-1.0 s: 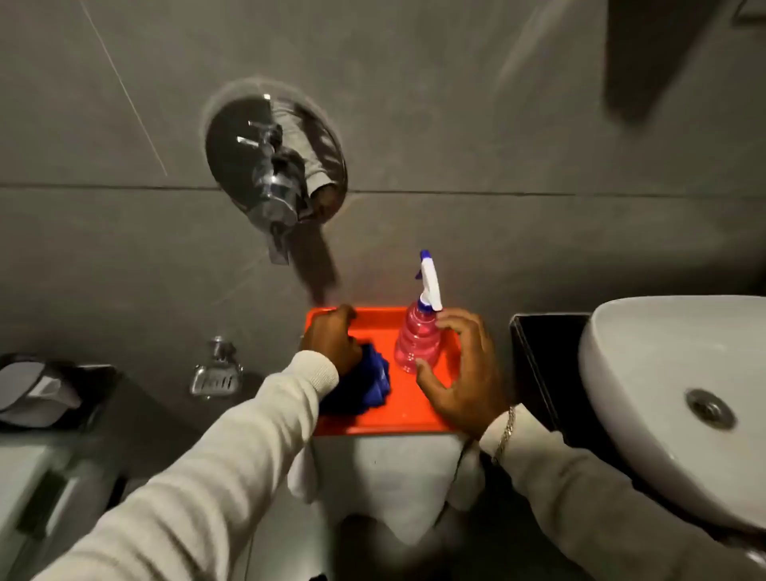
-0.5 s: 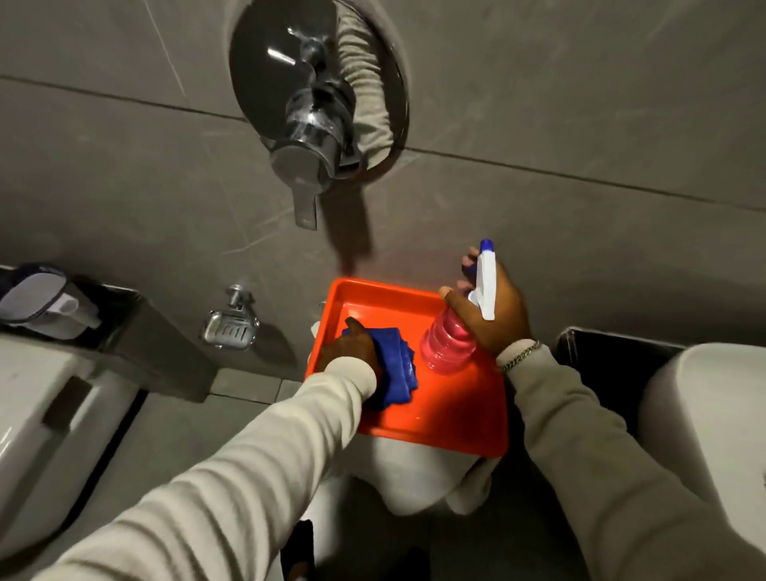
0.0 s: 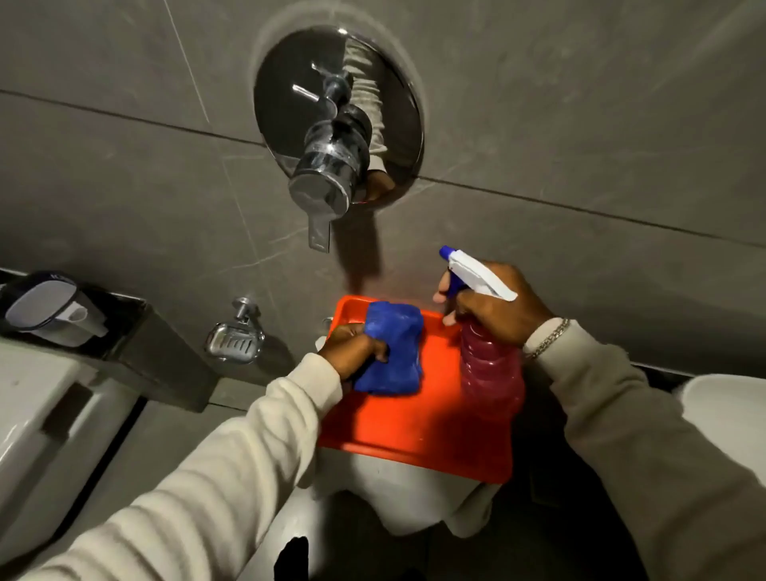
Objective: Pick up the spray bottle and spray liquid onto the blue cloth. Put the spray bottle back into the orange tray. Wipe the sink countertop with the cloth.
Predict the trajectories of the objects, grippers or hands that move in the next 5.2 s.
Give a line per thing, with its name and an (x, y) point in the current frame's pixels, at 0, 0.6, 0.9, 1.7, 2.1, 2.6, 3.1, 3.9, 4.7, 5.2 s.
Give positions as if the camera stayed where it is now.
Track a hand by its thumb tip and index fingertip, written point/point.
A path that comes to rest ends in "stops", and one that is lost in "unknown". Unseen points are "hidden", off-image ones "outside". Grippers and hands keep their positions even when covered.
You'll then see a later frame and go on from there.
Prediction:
pink spray bottle: (488, 341) (577, 482) (580, 514) (591, 486) (489, 353) (453, 351) (483, 344) stops
blue cloth: (390, 349) (395, 358) (399, 386) (392, 393) (371, 414) (365, 422) (464, 460) (628, 502) (617, 511) (617, 503)
left hand: (387, 360)/(391, 347) (387, 382)/(394, 337) (387, 406)/(396, 356) (379, 411)/(386, 360) (358, 427)/(367, 392) (348, 442)/(362, 395) (436, 470)/(461, 433) (751, 427)/(764, 426) (698, 435)/(748, 408) (693, 443)/(747, 411)
right hand: (462, 304)/(446, 293) (427, 393)/(469, 402) (432, 425)/(455, 420) (506, 383)/(506, 389) (483, 278)/(484, 281) (454, 291)/(465, 292) (536, 441)/(481, 429) (602, 538)/(633, 499) (542, 485)/(611, 476) (542, 486)/(613, 477)

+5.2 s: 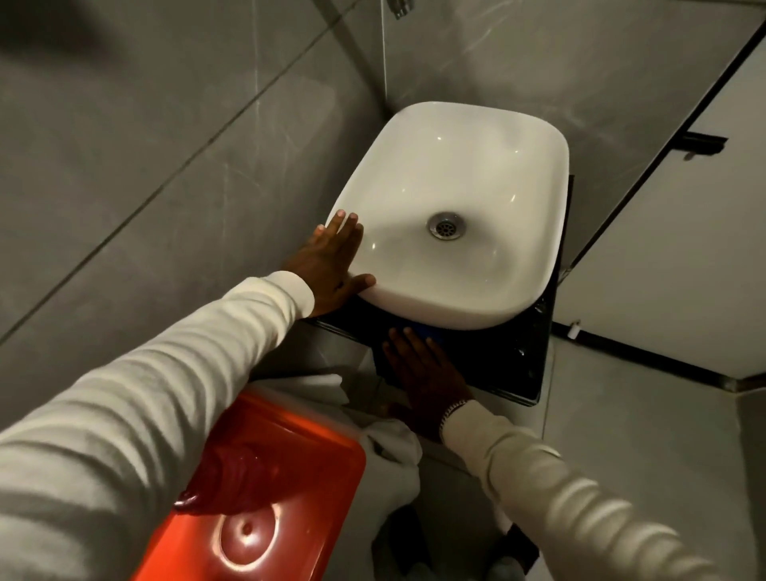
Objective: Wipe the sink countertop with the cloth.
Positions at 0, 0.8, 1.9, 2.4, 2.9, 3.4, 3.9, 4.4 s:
blue cloth: (405, 347) (478, 375) hidden (561, 289) (569, 231) (568, 212) (560, 181) (618, 195)
left hand: (369, 278)/(357, 224) (426, 289)/(406, 234) (547, 287)/(496, 232) (569, 253)/(505, 219) (573, 213)/(506, 191) (586, 185)/(518, 164) (590, 173)/(525, 151) (655, 196)/(613, 179)
right hand: (382, 403)/(387, 339) (444, 410)/(465, 351) (503, 339)/(527, 293) (551, 319)/(542, 273) (547, 251)/(548, 216) (553, 238)/(551, 204) (550, 195)/(551, 169) (620, 190)/(613, 172)

